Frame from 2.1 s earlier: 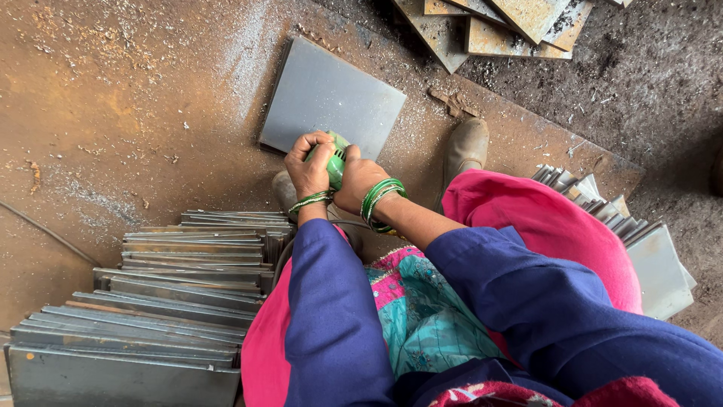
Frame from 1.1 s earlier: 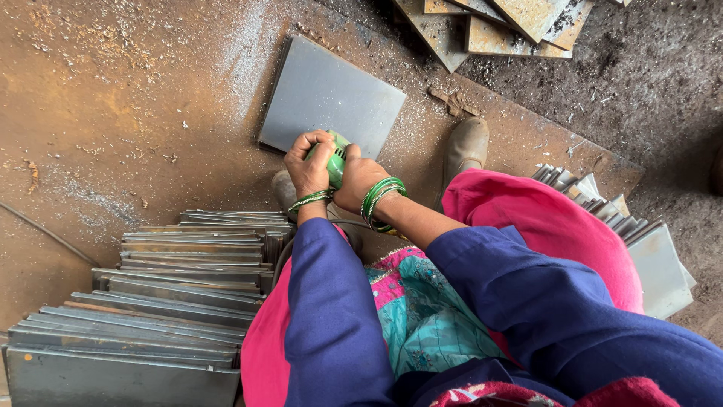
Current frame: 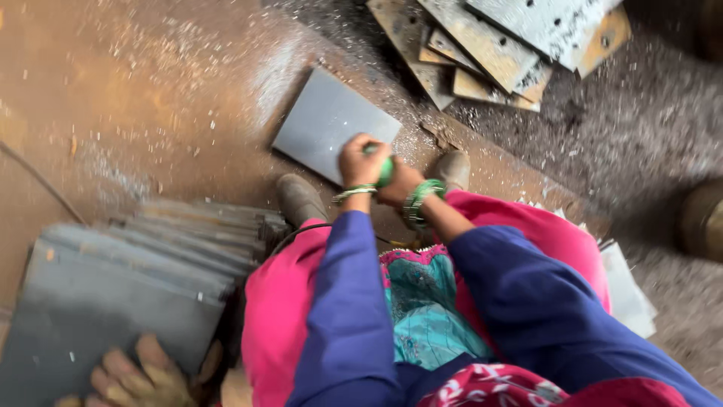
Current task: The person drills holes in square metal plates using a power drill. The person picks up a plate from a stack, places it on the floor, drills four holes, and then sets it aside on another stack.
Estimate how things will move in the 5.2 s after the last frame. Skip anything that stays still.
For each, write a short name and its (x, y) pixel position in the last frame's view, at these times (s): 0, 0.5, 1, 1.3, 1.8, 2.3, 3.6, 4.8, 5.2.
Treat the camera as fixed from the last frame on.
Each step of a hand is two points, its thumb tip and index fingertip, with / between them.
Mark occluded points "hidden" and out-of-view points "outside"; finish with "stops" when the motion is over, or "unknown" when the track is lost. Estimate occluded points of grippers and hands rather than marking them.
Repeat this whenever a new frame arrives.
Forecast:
green power drill: (383, 170) (426, 176) (401, 172) (401, 172) (400, 173) (398, 173) (395, 193) (388, 195) (388, 192)
left hand: (387, 146)/(380, 145) (455, 171)/(446, 162) (449, 159)/(439, 149) (447, 156)/(436, 146) (445, 154)/(434, 144) (443, 155)/(432, 146) (399, 175)/(395, 175) (392, 178)/(388, 176) (391, 177)/(388, 175)
right hand: (376, 197)/(395, 166) (426, 209)/(436, 182) (427, 198)/(440, 172) (427, 195)/(440, 168) (423, 195)/(438, 169) (420, 196)/(435, 171) (387, 216)/(411, 190) (380, 214)/(404, 193) (379, 214)/(403, 192)

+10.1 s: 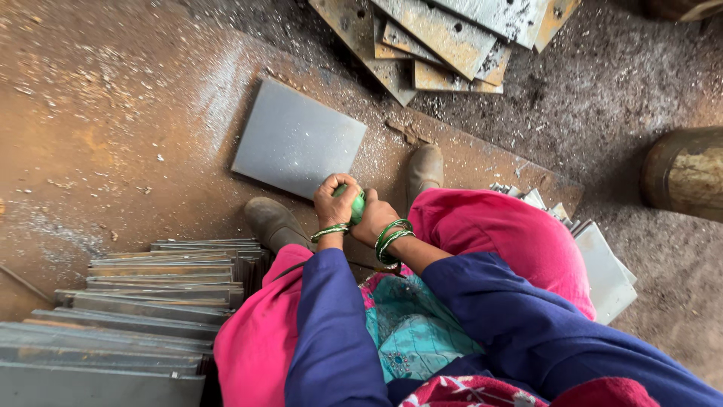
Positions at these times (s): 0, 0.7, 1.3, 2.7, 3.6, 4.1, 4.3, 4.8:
green power drill: (354, 202) (426, 199) (407, 155) (384, 140) (376, 145) (379, 142) (380, 140) (395, 131)
square grey metal plate: (299, 141) (299, 141) (299, 148) (306, 142) (308, 137) (317, 127) (321, 127) (317, 133)
left hand: (354, 185)/(353, 184) (420, 182)/(412, 170) (322, 191)/(323, 193) (332, 193)/(335, 206) (354, 183)/(353, 191) (369, 171)/(367, 175) (368, 174)/(369, 175) (347, 166)/(354, 172)
right hand: (351, 226)/(372, 198) (414, 217)/(412, 212) (416, 186)/(407, 171) (393, 174)/(389, 150) (386, 177)/(382, 154) (389, 174)/(385, 155) (390, 174)/(388, 153) (403, 168)/(398, 144)

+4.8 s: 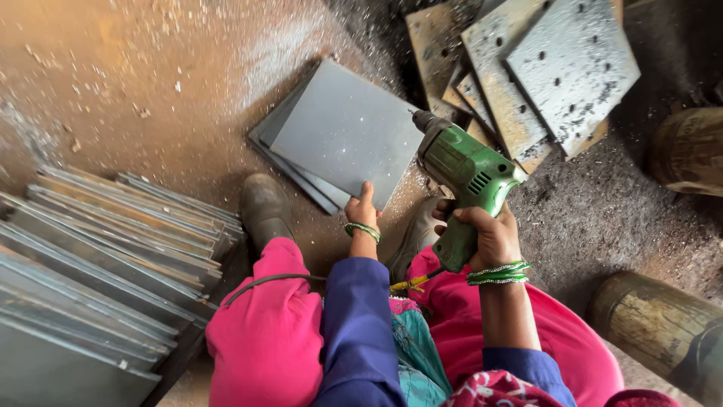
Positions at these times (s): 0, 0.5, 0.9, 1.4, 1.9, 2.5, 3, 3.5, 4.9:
green power drill: (467, 173) (547, 212) (531, 222) (563, 204) (548, 215) (491, 168) (433, 121) (452, 134) (424, 183)
square grey metal plate: (348, 135) (316, 93) (306, 79) (286, 107) (299, 37) (507, 159) (576, 229) (530, 244) (504, 282)
left hand: (368, 180)/(370, 188) (332, 164)/(323, 168) (335, 132)/(312, 140) (295, 118)/(278, 121) (309, 67)/(293, 75) (602, 347)/(603, 307) (681, 307)/(671, 300) (584, 294)/(577, 295) (493, 215)/(465, 176)
right hand: (462, 213)/(461, 186) (531, 266)/(529, 225) (524, 274)/(513, 235) (546, 252)/(548, 214) (529, 237)/(518, 230) (426, 201)/(415, 198) (398, 182)/(390, 175) (421, 188)/(410, 176) (407, 226)/(406, 203)

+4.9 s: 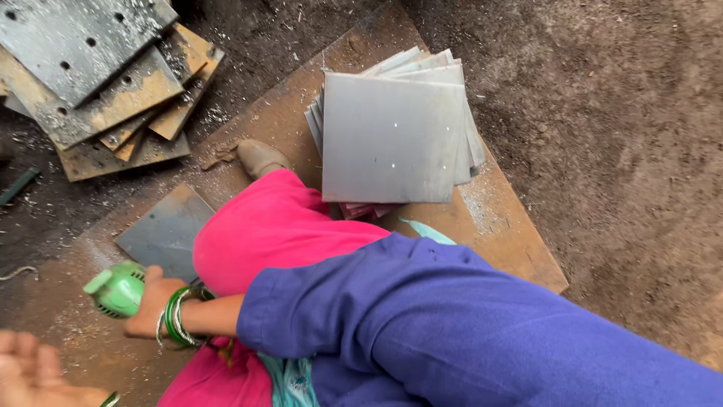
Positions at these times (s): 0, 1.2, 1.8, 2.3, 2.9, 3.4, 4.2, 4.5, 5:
green power drill: (117, 289) (238, 253) (208, 238) (199, 242) (194, 244) stops
left hand: (47, 334)/(39, 322) (254, 249)/(245, 249) unknown
right hand: (130, 330)/(160, 285) (235, 273)/(239, 256) (209, 242)/(218, 232) (207, 242)/(215, 229) (208, 246)/(215, 231) (217, 247)/(220, 231) (222, 227)/(227, 220) (221, 227)/(226, 219) (217, 232)/(223, 223)

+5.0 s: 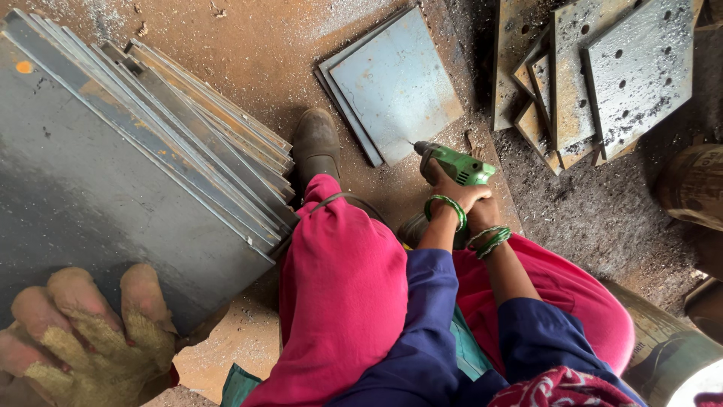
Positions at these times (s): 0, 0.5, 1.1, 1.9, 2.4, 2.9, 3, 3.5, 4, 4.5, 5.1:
green power drill: (456, 165) (423, 165) (437, 174) (434, 174) stops
left hand: (485, 193)/(426, 159) (484, 178)/(479, 156) (459, 172)/(454, 168) (452, 162)/(446, 160) (447, 159)/(444, 157) stops
right hand: (462, 188)/(459, 184) (436, 192)/(440, 185) (417, 187)/(444, 184) (412, 181)/(437, 182) stops

